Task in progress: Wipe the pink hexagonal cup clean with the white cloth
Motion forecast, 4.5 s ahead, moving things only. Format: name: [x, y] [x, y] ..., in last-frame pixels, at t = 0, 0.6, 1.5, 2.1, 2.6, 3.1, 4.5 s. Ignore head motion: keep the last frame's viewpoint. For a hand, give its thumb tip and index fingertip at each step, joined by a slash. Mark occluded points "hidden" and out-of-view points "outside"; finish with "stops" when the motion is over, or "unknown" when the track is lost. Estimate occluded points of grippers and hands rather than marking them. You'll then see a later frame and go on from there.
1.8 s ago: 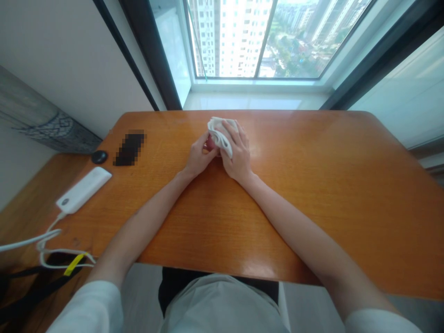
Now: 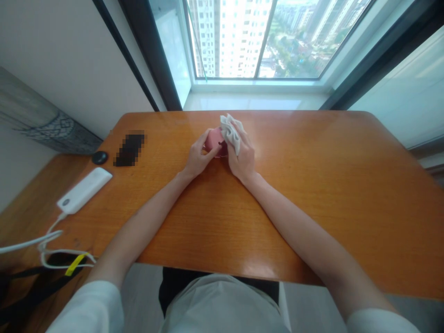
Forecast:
white cloth: [231, 133] [235, 133] [240, 132] [239, 130] [230, 135] [219, 143] [220, 143]
left hand: [220, 147]/[214, 132] [223, 148]/[218, 133] [222, 147]/[215, 131] [221, 147]/[215, 131] [224, 157]/[223, 144] [219, 150]/[215, 140] [220, 150]/[215, 144]

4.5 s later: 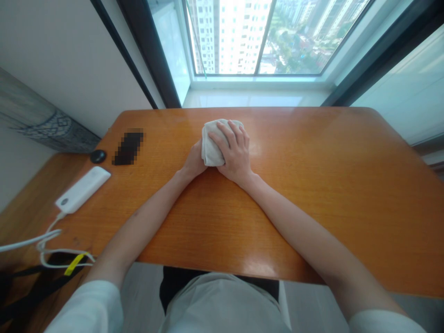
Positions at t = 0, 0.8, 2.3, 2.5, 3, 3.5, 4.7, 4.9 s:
pink hexagonal cup: hidden hidden hidden hidden [213, 136] [214, 136] [225, 136] hidden
white cloth: [219, 141] [219, 141] [219, 138] [220, 137] [223, 133] [225, 131] [250, 124] [219, 139]
left hand: [220, 148]/[215, 142] [220, 150]/[215, 137] [211, 153]/[213, 147] [212, 151]/[214, 146] [225, 152]/[215, 127] [221, 148]/[213, 127] [221, 147]/[215, 125] [218, 147]/[215, 132]
right hand: [216, 153]/[208, 133] [216, 153]/[208, 133] [215, 149]/[211, 128] [217, 149]/[212, 127] [222, 144]/[221, 120] [223, 142]/[223, 119] [237, 137]/[244, 110] [217, 150]/[212, 124]

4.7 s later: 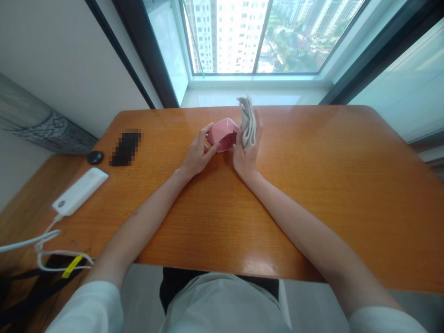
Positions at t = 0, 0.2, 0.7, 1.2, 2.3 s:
white cloth: [248, 123] [217, 139] [218, 138] [221, 135] hidden
right hand: [235, 137]/[241, 109] [215, 150]/[209, 124] [216, 152]/[206, 129] [217, 148]/[212, 125] unknown

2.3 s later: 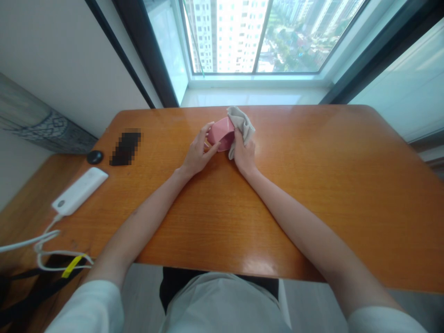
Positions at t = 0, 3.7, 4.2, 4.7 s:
pink hexagonal cup: [222, 134] [228, 161] [226, 162] [224, 157]
white cloth: hidden [251, 150] [244, 151] [238, 150]
left hand: [219, 145]/[213, 124] [229, 174]/[224, 155] [230, 173]/[223, 156] [233, 167]/[227, 151]

